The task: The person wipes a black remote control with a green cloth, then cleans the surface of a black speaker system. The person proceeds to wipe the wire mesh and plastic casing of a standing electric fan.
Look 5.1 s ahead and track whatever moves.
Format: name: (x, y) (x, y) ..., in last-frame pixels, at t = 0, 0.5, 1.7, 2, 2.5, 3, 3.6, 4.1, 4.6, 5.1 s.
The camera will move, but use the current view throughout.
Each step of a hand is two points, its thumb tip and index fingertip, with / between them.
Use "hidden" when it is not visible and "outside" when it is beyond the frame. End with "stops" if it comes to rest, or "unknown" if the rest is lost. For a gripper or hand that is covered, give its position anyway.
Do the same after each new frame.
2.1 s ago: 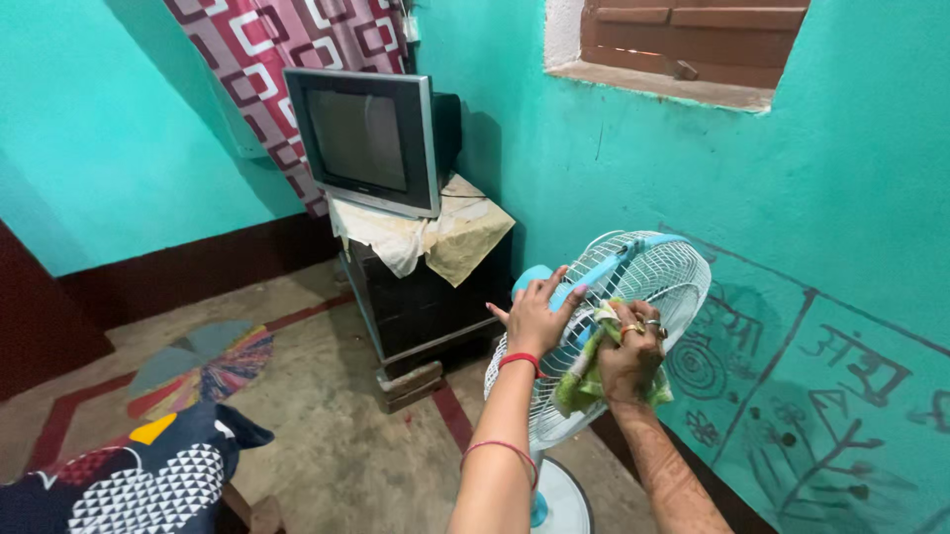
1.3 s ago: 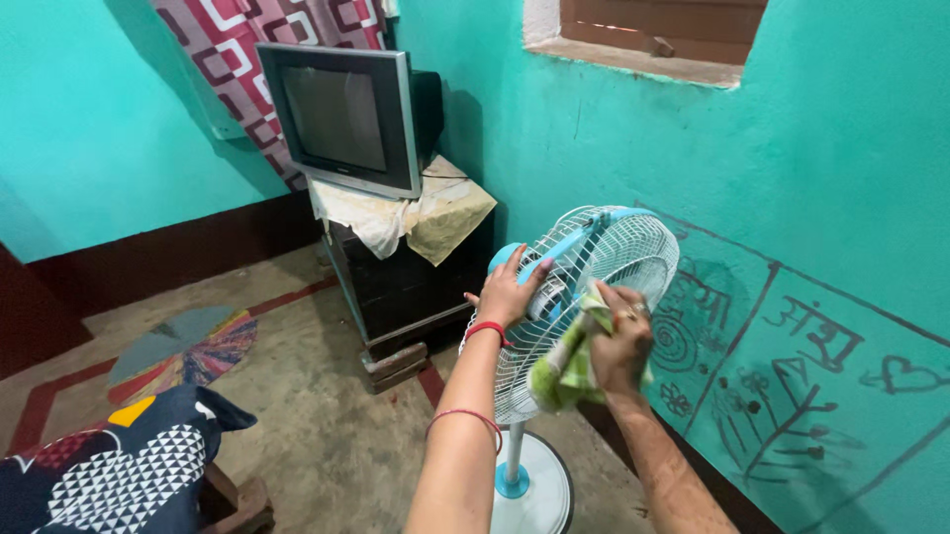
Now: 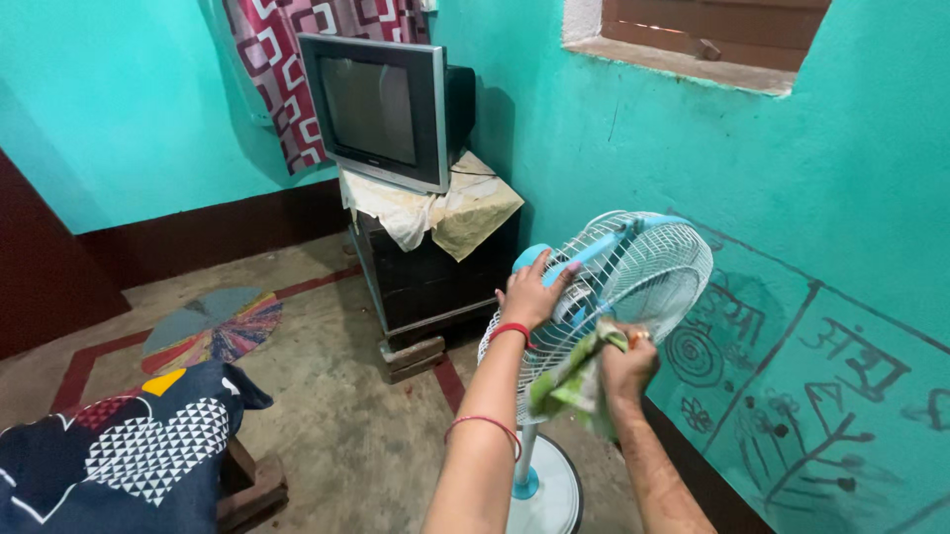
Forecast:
green and white cloth: (576, 380) (569, 359) (571, 363) (562, 361) (559, 356) (561, 360) (577, 355) (564, 349) (563, 361) (548, 360)
right hand: (614, 335)/(614, 327) (580, 300)/(581, 275) (604, 318)/(616, 312) (577, 313)/(581, 288) (578, 312)/(589, 295) (584, 322)/(596, 310) (596, 315)/(604, 298) (574, 316)/(581, 295) (584, 322)/(594, 310) (576, 319)/(584, 301)

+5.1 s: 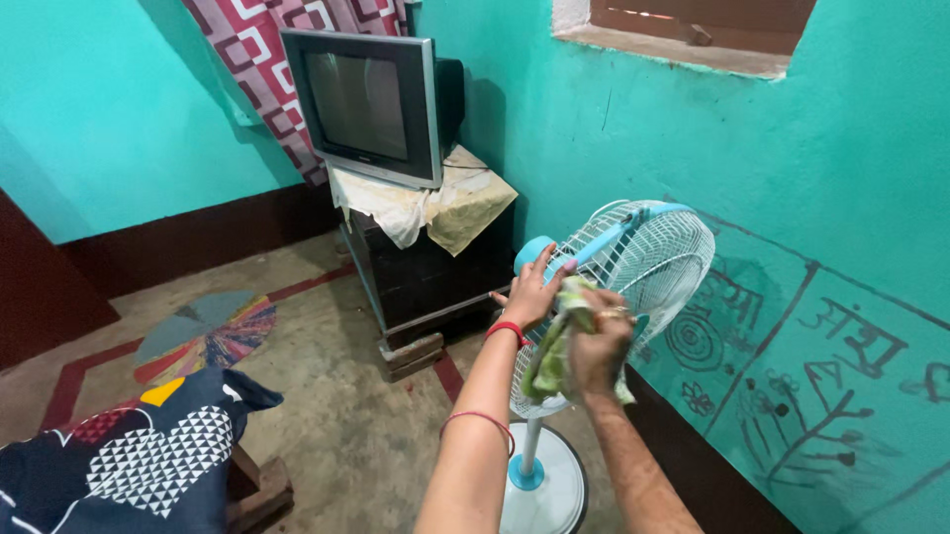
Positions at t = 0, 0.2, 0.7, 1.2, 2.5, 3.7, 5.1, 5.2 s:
green and white cloth: (555, 350) (549, 356) (562, 353) (594, 387) (592, 345) (557, 359) (549, 350) (548, 353)
white and blue standing fan: (606, 297) (601, 301) (608, 290) (603, 304) (602, 286) (580, 289) stops
left hand: (569, 268)/(551, 245) (568, 270)/(552, 244) (577, 269)/(559, 243) (579, 270)/(566, 243) (581, 275)/(562, 252) (571, 287)/(559, 247) stops
right hand: (581, 308)/(589, 291) (562, 314)/(565, 289) (586, 320)/(595, 301) (634, 347)/(640, 342) (587, 321)/(599, 313) (584, 320)/(597, 314) (566, 315)/(577, 303) (571, 311)/(582, 307)

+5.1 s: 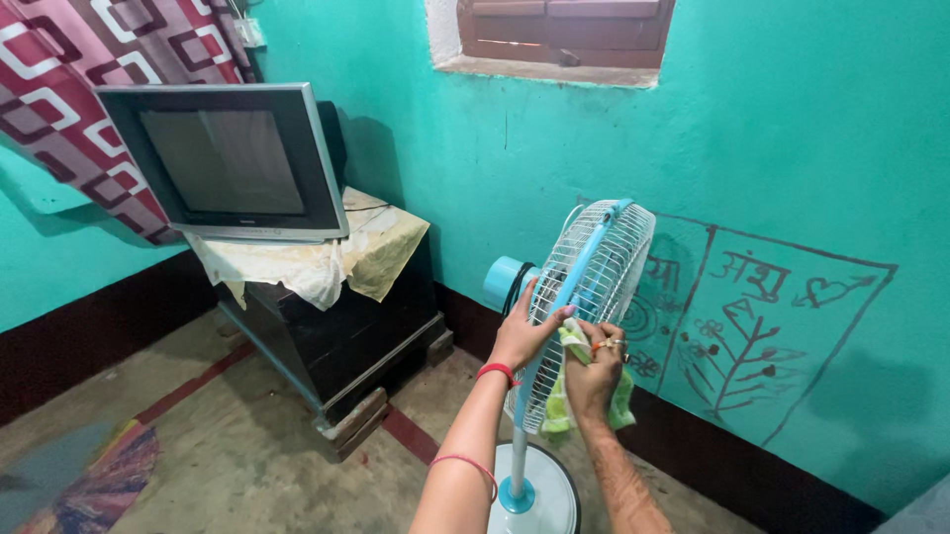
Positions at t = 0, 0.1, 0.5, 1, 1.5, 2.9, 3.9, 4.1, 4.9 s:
green and white cloth: (567, 380) (564, 383) (573, 388) (582, 397) (563, 393) (608, 407) (567, 408) (577, 414) (544, 420)
left hand: (571, 313)/(530, 275) (573, 314)/(535, 276) (576, 317)/(541, 278) (572, 316)/(530, 278) (564, 324)/(525, 292) (566, 324)/(525, 295) (568, 330)/(527, 302) (567, 326)/(526, 301) (561, 320)/(521, 296)
right hand: (572, 339)/(580, 324) (573, 333)/(582, 326) (588, 340)/(593, 335) (602, 351)/(608, 345) (572, 346)/(578, 331) (562, 369)/(570, 349) (594, 363)/(598, 359) (620, 371)/(628, 368) (568, 365)/(583, 354)

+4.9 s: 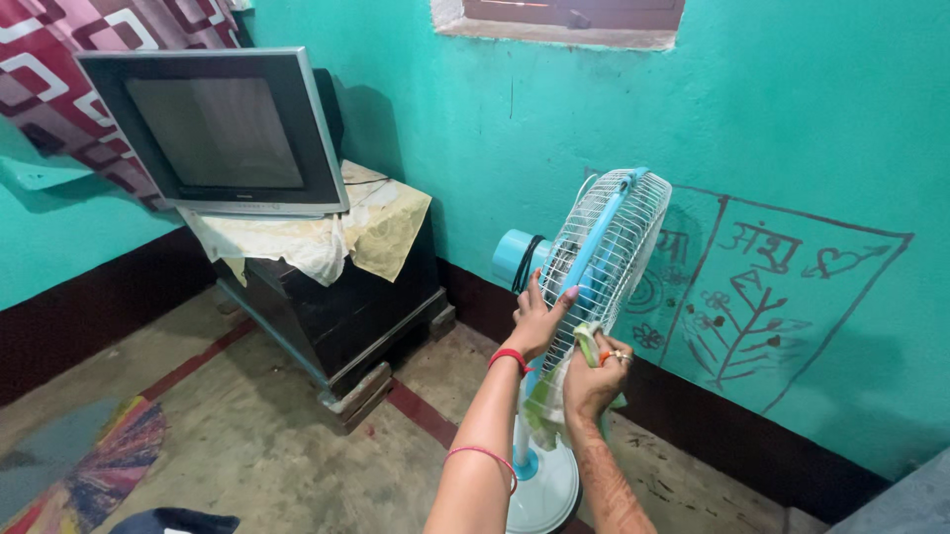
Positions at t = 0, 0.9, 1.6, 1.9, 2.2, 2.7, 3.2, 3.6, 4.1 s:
green and white cloth: (555, 393) (615, 399) (556, 401) (590, 394) (607, 399) (568, 401) (554, 402) (568, 394) (572, 418)
left hand: (573, 293)/(531, 269) (578, 298)/(535, 271) (593, 314)/(536, 274) (588, 313)/(533, 274) (590, 315)/(536, 274) (595, 316)/(538, 274) (601, 318)/(540, 279) stops
right hand: (579, 338)/(594, 328) (576, 359)/(576, 326) (576, 351)/(598, 347) (567, 350)/(599, 337) (558, 358)/(583, 341) (600, 359)/(605, 350) (591, 367)/(597, 365) (574, 379)/(584, 366) (599, 379)/(612, 371)

